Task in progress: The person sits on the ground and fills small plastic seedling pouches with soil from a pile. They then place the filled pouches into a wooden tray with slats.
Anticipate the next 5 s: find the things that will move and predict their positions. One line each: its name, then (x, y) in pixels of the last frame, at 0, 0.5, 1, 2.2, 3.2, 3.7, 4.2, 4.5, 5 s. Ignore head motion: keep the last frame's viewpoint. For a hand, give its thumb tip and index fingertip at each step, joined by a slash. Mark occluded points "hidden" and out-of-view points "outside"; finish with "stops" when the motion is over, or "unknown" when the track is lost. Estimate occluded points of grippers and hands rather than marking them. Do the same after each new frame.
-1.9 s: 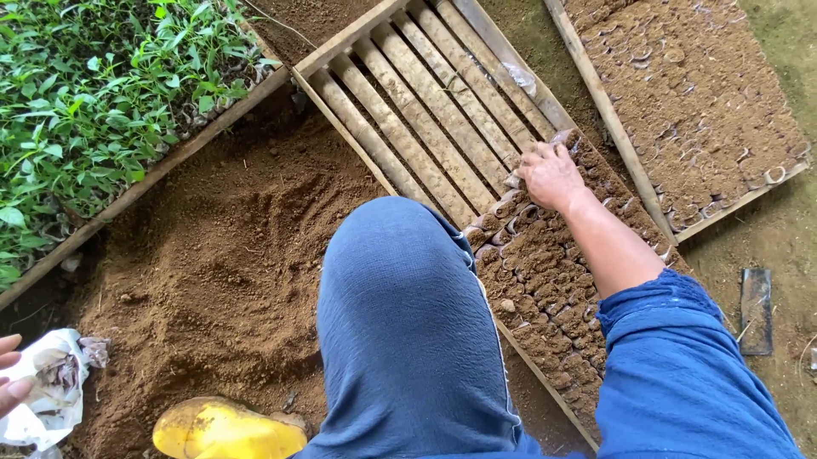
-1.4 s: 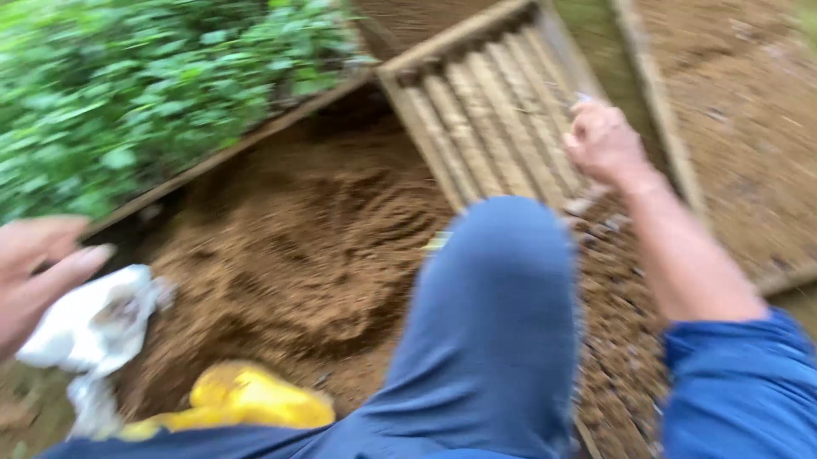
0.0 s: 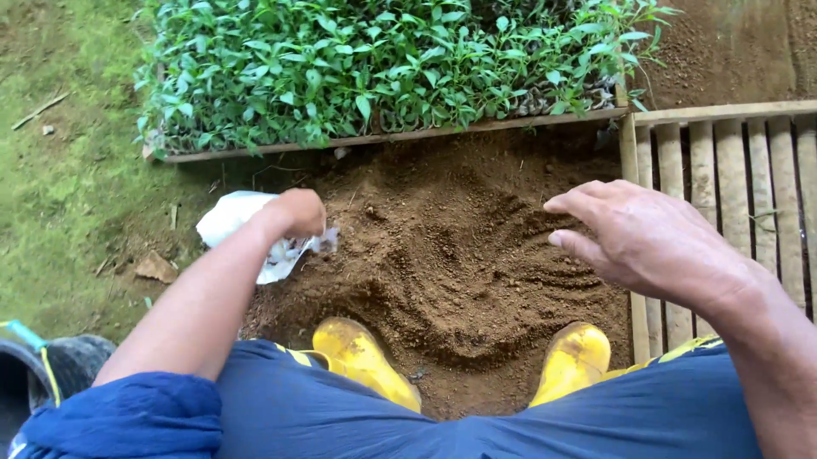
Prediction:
small plastic seedling pouch: (327, 238) (350, 236) (361, 232) (387, 180) (388, 193) (390, 185) (388, 194) (381, 199) (389, 202)
left hand: (314, 225)/(312, 239) (333, 239)/(337, 240) (311, 236)/(315, 227) (366, 196)/(376, 163) (375, 199)/(374, 183) (374, 192)/(376, 191) (364, 202)/(385, 191) (361, 227)/(389, 209) (376, 242)/(391, 210)
right hand: (552, 242)/(547, 206) (378, 250)/(383, 240) (376, 239)/(371, 251) (402, 189)/(407, 186) (385, 199)/(390, 200) (383, 202)/(388, 201) (383, 212)/(389, 213) (386, 216)/(391, 214) (405, 192)/(400, 189)

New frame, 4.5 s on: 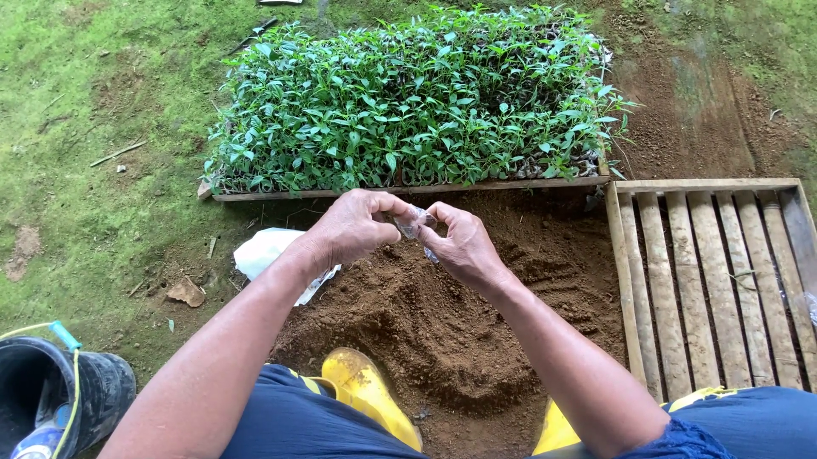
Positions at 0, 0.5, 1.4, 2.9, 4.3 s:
small plastic seedling pouch: (411, 222) (416, 226) (432, 236) (446, 245) (443, 233)
left hand: (394, 241)/(417, 230) (407, 251)/(418, 230) (430, 273)/(430, 228) (431, 255)/(443, 254) (426, 221)/(450, 204)
right hand: (413, 236)/(417, 236) (428, 223)/(424, 220) (503, 291)/(514, 275) (483, 162)/(468, 189) (439, 230)/(430, 217)

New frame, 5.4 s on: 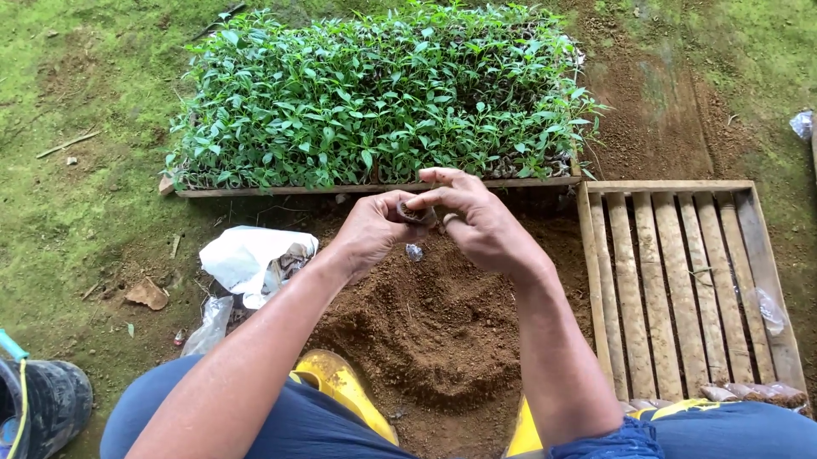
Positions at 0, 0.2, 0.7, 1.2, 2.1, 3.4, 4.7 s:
small plastic seedling pouch: (414, 213) (413, 208) (414, 209) (427, 232) (430, 250) (420, 218) (433, 230)
left hand: (430, 232)/(428, 201) (427, 231)/(425, 198) (428, 232)/(427, 204) (435, 255)/(437, 225) (444, 280)/(450, 249) (423, 248)/(427, 208) (422, 261)/(428, 204)
right hand: (451, 222)/(411, 205) (454, 203)/(425, 186) (438, 315)/(445, 291) (474, 192)/(468, 214) (454, 174)/(447, 217) (471, 222)/(438, 198) (438, 242)/(442, 234)

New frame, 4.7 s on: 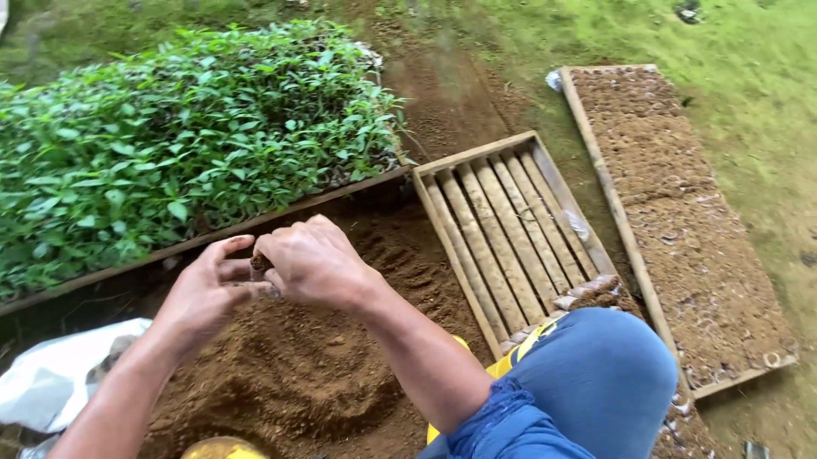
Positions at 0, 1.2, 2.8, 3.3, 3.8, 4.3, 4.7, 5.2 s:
small plastic seedling pouch: (260, 265) (558, 300) (559, 316) hidden hidden hidden hidden hidden
small plastic seedling pouch: (275, 288) (275, 288) (275, 288) (275, 288) (275, 288) (259, 279) (202, 253) (189, 254)
left hand: (258, 301)/(248, 239) (230, 298)/(220, 274) unknown
right hand: (269, 275)/(272, 265) (558, 305)/(550, 294) (553, 296)/(552, 283) (454, 241)/(437, 203) (291, 280)/(276, 269) (263, 275)/(265, 278) (207, 239)/(215, 251) (199, 236)/(204, 253)

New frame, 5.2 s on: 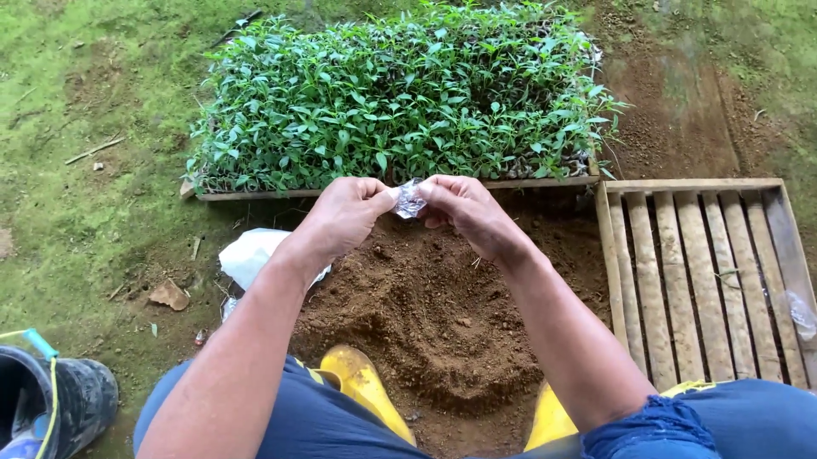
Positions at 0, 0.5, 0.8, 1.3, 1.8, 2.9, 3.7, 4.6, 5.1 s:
small plastic seedling pouch: (408, 200) (405, 200) (410, 192) (409, 191) (404, 200) (387, 196) (400, 200) (409, 204) (406, 198)
left hand: (393, 207)/(399, 220) (399, 196)/(399, 198) (395, 188)/(402, 191) (392, 174)/(395, 163) (395, 202)/(399, 183) (378, 187)/(378, 203) (396, 192)/(397, 193) (405, 201)/(411, 193) (406, 197)/(405, 188)
right hand: (419, 187)/(415, 203) (411, 199)/(414, 207) (423, 192)/(422, 200) (424, 192)/(422, 199) (417, 199)/(414, 204) (399, 207)/(393, 209) (407, 204)/(402, 210) (405, 204)/(401, 207) (406, 200)/(402, 203)

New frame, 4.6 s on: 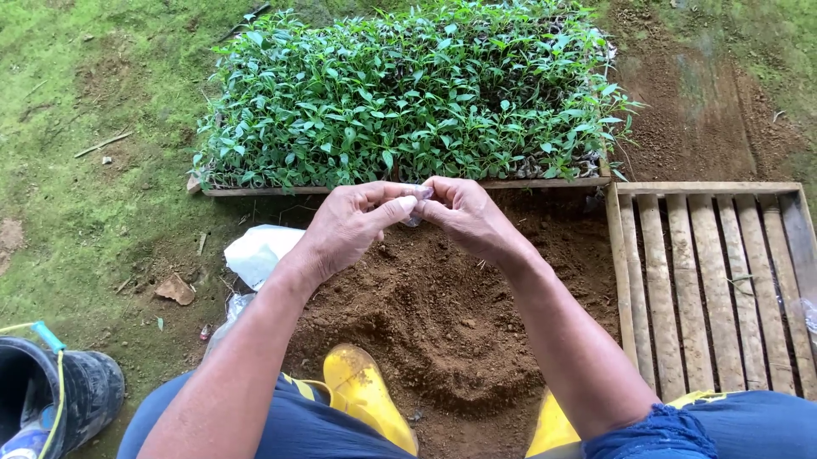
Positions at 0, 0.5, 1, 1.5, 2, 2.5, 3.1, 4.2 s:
small plastic seedling pouch: (416, 204) (413, 198) (398, 212) (409, 229) (428, 261) (454, 267) (446, 259) hidden
left hand: (412, 201)/(418, 193) (413, 197)/(412, 188) (414, 219)/(400, 211) (407, 255)/(409, 229) (425, 293)/(430, 273) (450, 303)/(449, 283) (453, 298)/(447, 278) (419, 254)/(442, 235)
right hand: (412, 204)/(408, 207) (413, 199)/(409, 203) (406, 282)/(405, 255) (421, 339)/(425, 322) (479, 193)/(464, 214) (468, 177)/(462, 217) (455, 192)/(456, 236) (437, 251)/(426, 234)

